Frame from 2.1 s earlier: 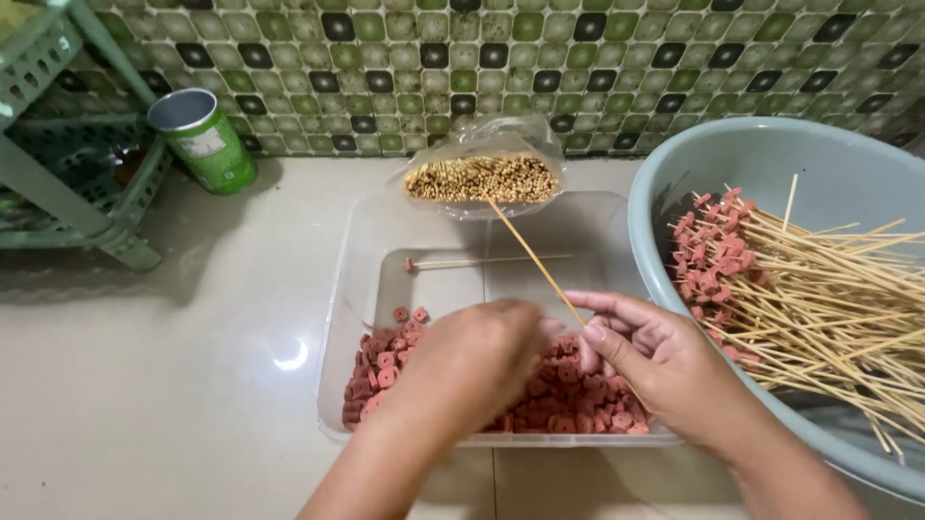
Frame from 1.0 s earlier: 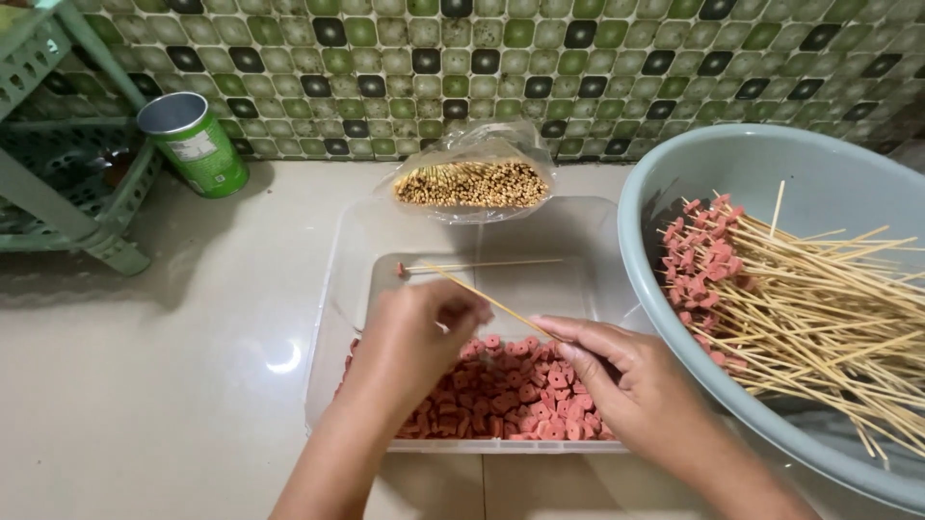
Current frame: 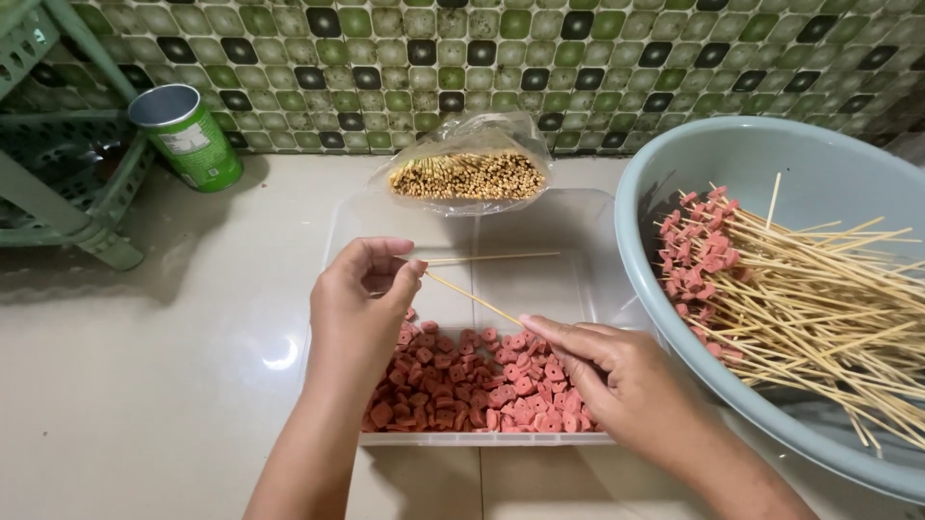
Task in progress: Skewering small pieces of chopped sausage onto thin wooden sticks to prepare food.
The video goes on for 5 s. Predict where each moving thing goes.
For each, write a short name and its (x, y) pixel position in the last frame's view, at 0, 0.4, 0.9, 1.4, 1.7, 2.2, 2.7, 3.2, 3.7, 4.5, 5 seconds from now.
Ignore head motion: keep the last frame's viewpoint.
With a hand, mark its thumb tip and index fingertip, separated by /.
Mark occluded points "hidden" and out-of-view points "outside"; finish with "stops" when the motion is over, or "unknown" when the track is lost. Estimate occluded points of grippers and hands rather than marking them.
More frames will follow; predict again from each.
thin wooden skewer: (480, 300) (490, 309) (496, 316) (475, 298) (477, 263) (463, 259) stops
thin wooden skewer: hidden hidden hidden hidden hidden hidden hidden hidden (517, 234) (572, 265) (499, 305)
pink sausage slice: (405, 269) (426, 276) (434, 282) hidden hidden hidden hidden hidden (374, 261) stops
left hand: (417, 264)/(414, 254) (425, 280)/(426, 264) (455, 295)/(424, 238) (403, 296)/(415, 298) (394, 267)/(401, 272) (423, 244)/(437, 210) (451, 205)/(471, 193) (466, 192)/(466, 175) (552, 289)/(573, 251) (557, 356)/(536, 356) (468, 379)/(472, 348)
right hand: (560, 358)/(525, 320) (562, 358)/(524, 320) (559, 359)/(523, 321) (556, 351)/(532, 324) (557, 352)/(533, 327) (556, 358)/(532, 337) (554, 356)/(533, 338) (552, 355)/(537, 340) (571, 337)/(548, 308) (578, 310)/(553, 279) (556, 348)/(533, 321)

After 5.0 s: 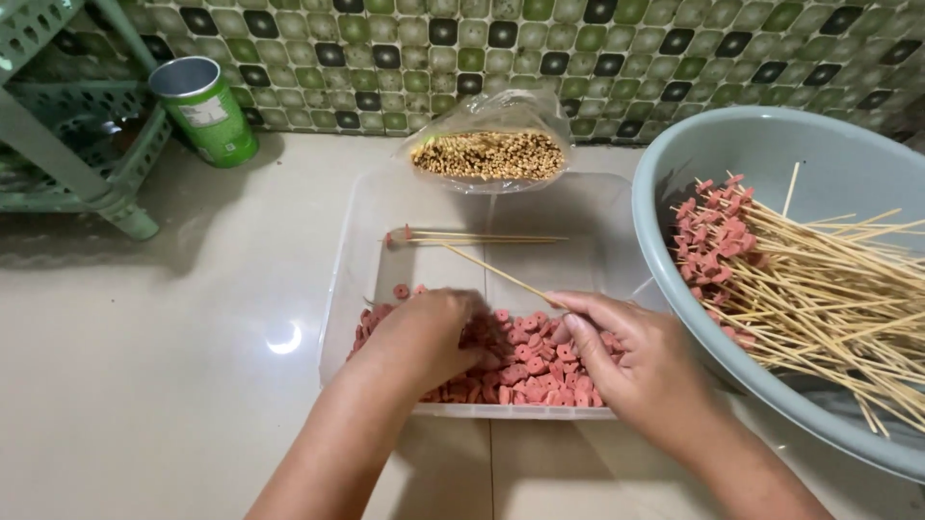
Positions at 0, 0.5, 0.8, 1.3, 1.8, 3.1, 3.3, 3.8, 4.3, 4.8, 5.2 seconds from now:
thin wooden skewer: (517, 282) (529, 267) (535, 265) (533, 266) (533, 249) (514, 273) (516, 280) (504, 292) (473, 242) stops
pink sausage slice: hidden hidden hidden hidden (411, 249) (449, 248) (453, 250) hidden hidden hidden hidden
left hand: (481, 358)/(485, 328) (436, 314)/(464, 304) (413, 312)/(447, 298) (424, 312)/(438, 290) (421, 258)/(428, 237) (448, 257)/(455, 234) (450, 259)/(459, 238) (451, 294)/(464, 290) (383, 251)/(404, 257) (417, 229)/(424, 242) (470, 142)/(465, 158)
right hand: (573, 325)/(550, 298) (577, 320)/(554, 300) (578, 321)/(555, 298) (577, 320)/(553, 300) (582, 320)/(557, 265) (573, 336)/(538, 293) (574, 335)/(537, 293) (564, 322)/(546, 291) (561, 328)/(547, 292) (561, 331)/(543, 302) (560, 332)/(551, 307)

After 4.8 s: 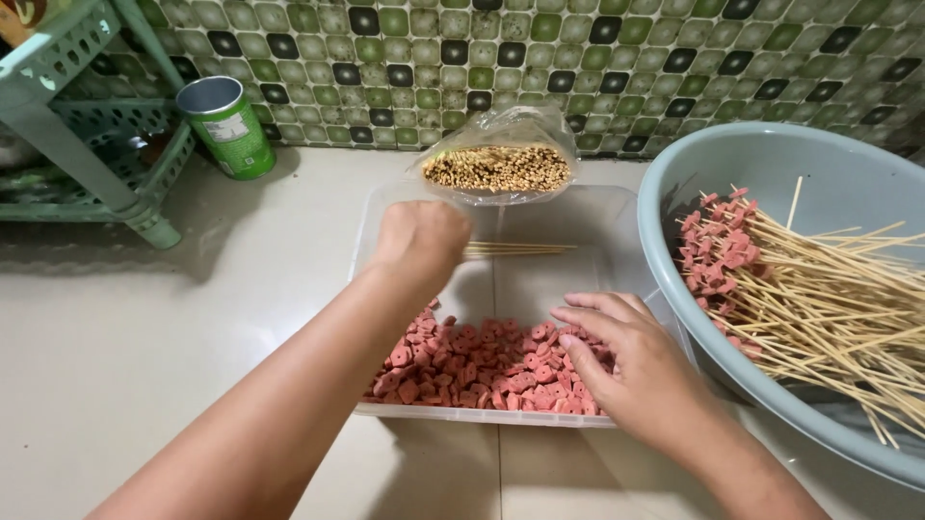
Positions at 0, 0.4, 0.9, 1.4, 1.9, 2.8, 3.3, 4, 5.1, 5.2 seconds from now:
thin wooden skewer: hidden hidden hidden hidden (585, 269) (548, 265) (544, 270) (516, 286) (523, 294) (526, 295)
pink sausage slice: hidden hidden hidden hidden hidden hidden hidden (452, 250) (462, 258) (468, 260)
left hand: (427, 241)/(434, 254) (480, 158)/(474, 173) (464, 183)/(474, 183) (524, 184)/(535, 219) (634, 398)/(635, 397) (490, 369)/(489, 344) (468, 334)/(483, 341) (453, 246)/(461, 259) (461, 265)/(466, 252) (471, 268)/(471, 251)
right hand: (568, 340)/(550, 312) (567, 342)/(558, 317) (566, 343)/(552, 327) (573, 342)/(551, 317) (621, 297)/(575, 280) (592, 324)/(569, 304) (588, 325)/(568, 307) (586, 344)/(553, 305) stops

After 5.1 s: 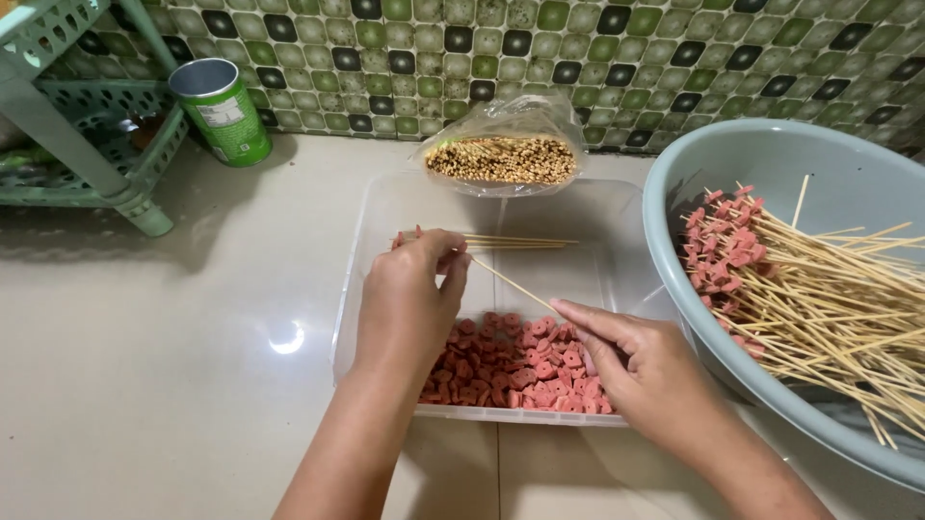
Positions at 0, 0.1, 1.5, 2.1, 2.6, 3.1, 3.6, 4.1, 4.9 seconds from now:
thin wooden skewer: (523, 290) (526, 292) (496, 241) hidden hidden hidden hidden hidden hidden
thin wooden skewer: hidden hidden hidden hidden hidden hidden (564, 263) (586, 278) (532, 281)
left hand: (460, 261)/(465, 247) (471, 263)/(471, 246) (409, 252)/(415, 253) (522, 170)/(513, 168) (500, 172)/(496, 188) (502, 172)/(517, 177) (637, 358)/(645, 380) (528, 326)/(518, 333) (518, 365)/(538, 359)
right hand: (583, 343)/(554, 307) (585, 342)/(554, 306) (595, 326)/(573, 301) (592, 328)/(574, 309) (593, 329)/(570, 309) (594, 330)/(571, 308) (590, 292)/(571, 268) (604, 315)/(580, 279) (589, 327)/(564, 305)

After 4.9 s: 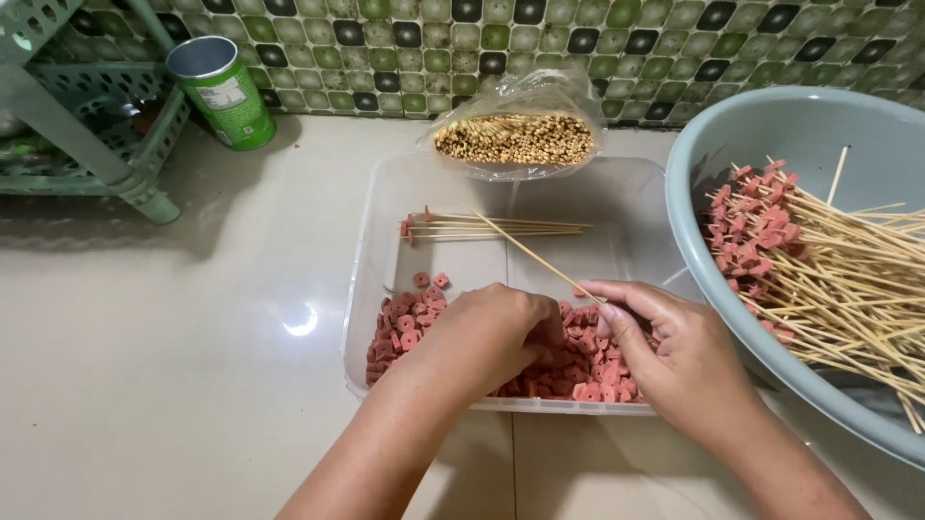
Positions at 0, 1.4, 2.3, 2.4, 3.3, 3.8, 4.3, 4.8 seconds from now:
thin wooden skewer: (546, 264) (546, 265) (548, 268) (548, 258) (526, 268) (525, 271) (532, 273) (536, 273)
left hand: (531, 350)/(552, 344) (535, 347)/(567, 342) (498, 360)/(548, 330) (514, 349)/(555, 327) (461, 225)/(465, 220) (451, 219)/(456, 207) (466, 224)/(464, 216) (466, 243)/(467, 201)
right hand: (607, 312)/(580, 288) (606, 313)/(580, 289) (609, 313)/(580, 292) (613, 312)/(584, 278) (599, 330)/(568, 294) stops

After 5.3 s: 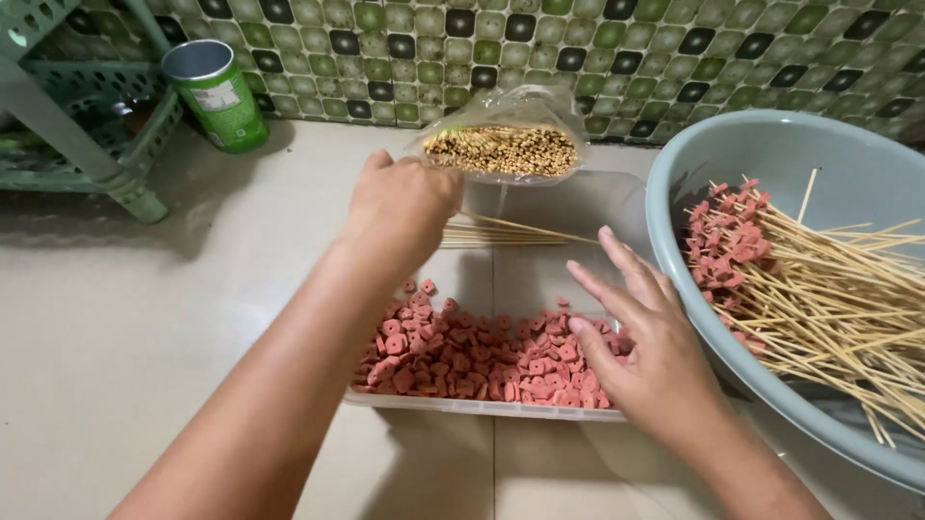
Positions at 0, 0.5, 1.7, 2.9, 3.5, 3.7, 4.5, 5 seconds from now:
thin wooden skewer: (520, 227) (497, 233) hidden hidden hidden hidden hidden hidden
thin wooden skewer: hidden hidden hidden (493, 147) (392, 181) (468, 271) (548, 280) (546, 283)
left hand: (424, 213)/(446, 208) (438, 257)/(443, 218) (455, 191)/(465, 177) (460, 154)/(480, 162) (246, 188)/(238, 147) (377, 240)/(382, 214) (457, 274)/(454, 257) (544, 363)/(518, 321)
right hand: (578, 325)/(569, 269) (571, 332)/(562, 280) (569, 333)/(560, 298) (583, 337)/(555, 304) (573, 333)/(558, 295) (564, 349)/(600, 244) (602, 322)/(568, 293) (600, 324)/(570, 295)

